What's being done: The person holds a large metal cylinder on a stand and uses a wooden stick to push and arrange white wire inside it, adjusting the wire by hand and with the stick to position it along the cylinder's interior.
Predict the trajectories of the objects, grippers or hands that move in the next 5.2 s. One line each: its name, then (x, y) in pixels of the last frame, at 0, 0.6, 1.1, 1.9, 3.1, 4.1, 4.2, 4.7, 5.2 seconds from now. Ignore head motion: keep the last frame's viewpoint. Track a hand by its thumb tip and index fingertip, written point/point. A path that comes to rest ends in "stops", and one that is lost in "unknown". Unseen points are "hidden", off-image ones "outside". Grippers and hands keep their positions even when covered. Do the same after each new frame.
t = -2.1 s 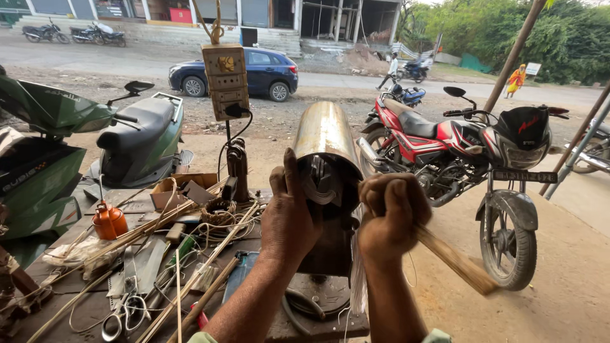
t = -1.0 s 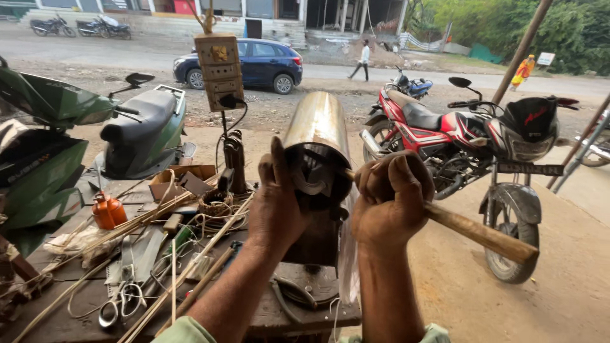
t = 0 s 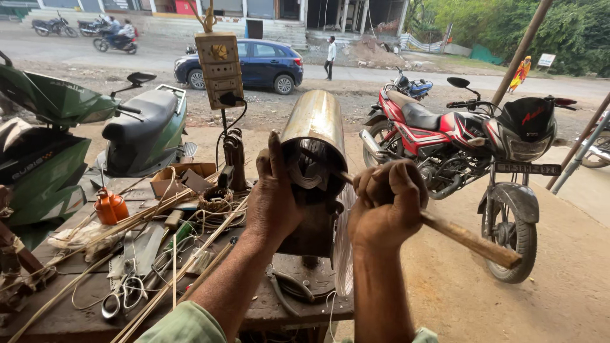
left hand: (302, 198)/(265, 135) (293, 185)/(267, 134) (304, 183)/(268, 136) (309, 187)/(267, 136) (302, 206)/(311, 168) (315, 203)/(310, 174) (295, 179)/(270, 155) (289, 168)/(265, 141) (290, 170)/(255, 139)
right hand: (401, 171)/(384, 183) (385, 178)/(369, 182) (371, 164)/(354, 169) (410, 185)/(393, 196) (367, 175)/(350, 180) (364, 177)/(350, 179) (365, 175)/(352, 179) (390, 184)/(380, 192) (405, 230)/(384, 225)

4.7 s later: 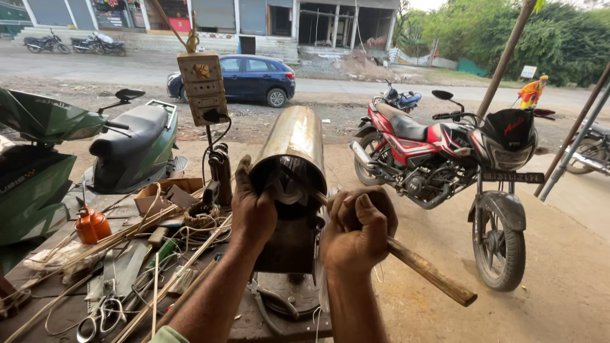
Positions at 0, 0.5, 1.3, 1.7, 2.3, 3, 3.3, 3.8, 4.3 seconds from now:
right hand: (362, 199)/(353, 208) (374, 246)/(356, 241) (349, 195)/(337, 193) (342, 198)/(332, 195) (330, 195)/(320, 195) (347, 187)/(342, 187) (351, 212)/(342, 208) (352, 209)/(345, 203) (351, 193)/(341, 195)

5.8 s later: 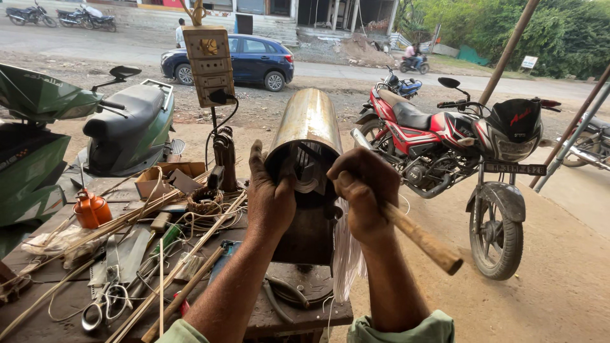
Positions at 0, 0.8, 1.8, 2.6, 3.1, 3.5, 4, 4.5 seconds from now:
right hand: (350, 179)/(339, 177) (347, 179)/(337, 173) (387, 233)/(379, 218) (374, 181)/(368, 178) (412, 276)/(399, 260) (368, 186)/(362, 176) (374, 184)/(365, 174) (364, 174)/(355, 169)

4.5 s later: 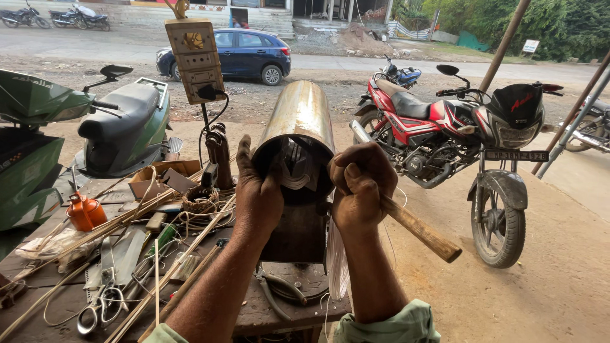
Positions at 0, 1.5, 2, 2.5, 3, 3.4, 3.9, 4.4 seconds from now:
right hand: (353, 168)/(343, 163) (391, 219)/(384, 219) (359, 189)/(353, 177) (352, 178)/(341, 177) (393, 230)/(378, 225) (373, 194)/(372, 180) (349, 169)/(348, 153) (345, 166)/(341, 152)

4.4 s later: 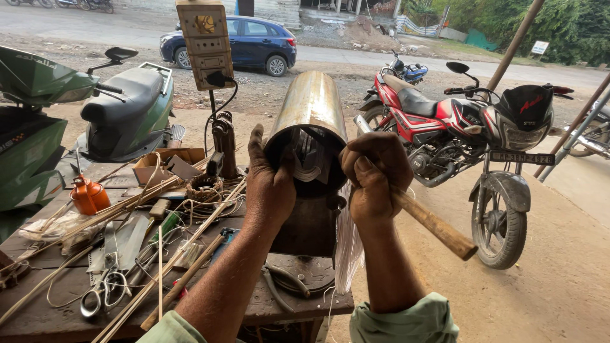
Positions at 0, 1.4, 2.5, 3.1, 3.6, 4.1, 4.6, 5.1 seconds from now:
right hand: (362, 161)/(358, 146) (363, 162)/(352, 148) (338, 202)/(341, 189) (353, 188)/(347, 177) (376, 194)/(361, 184) (422, 263)/(398, 241) (369, 200)/(362, 192) (367, 179)/(350, 180)

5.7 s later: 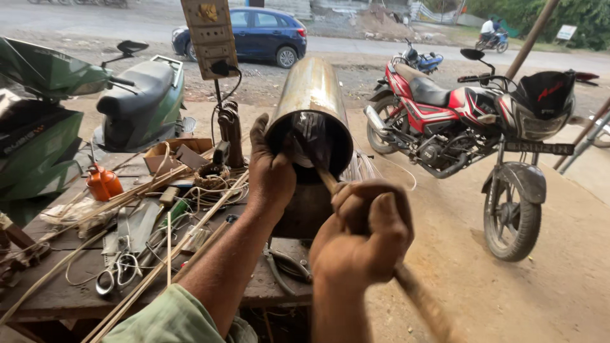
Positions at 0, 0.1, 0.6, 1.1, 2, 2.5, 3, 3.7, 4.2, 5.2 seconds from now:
left hand: (286, 137)/(268, 113) (285, 138)/(266, 114) (286, 139)/(270, 114) (281, 146)/(270, 117) (280, 145)/(268, 118) (281, 144)/(265, 114) (279, 150)/(262, 116) (282, 139)/(268, 118) stops
right hand: (389, 207)/(360, 199) (383, 224)/(357, 210) (418, 210)/(396, 208) (370, 166)/(356, 160) (361, 158)/(347, 158) (371, 231)/(353, 213) (357, 180)/(352, 171) (346, 182)/(344, 165) (345, 177)/(344, 164) (377, 224)/(358, 201)

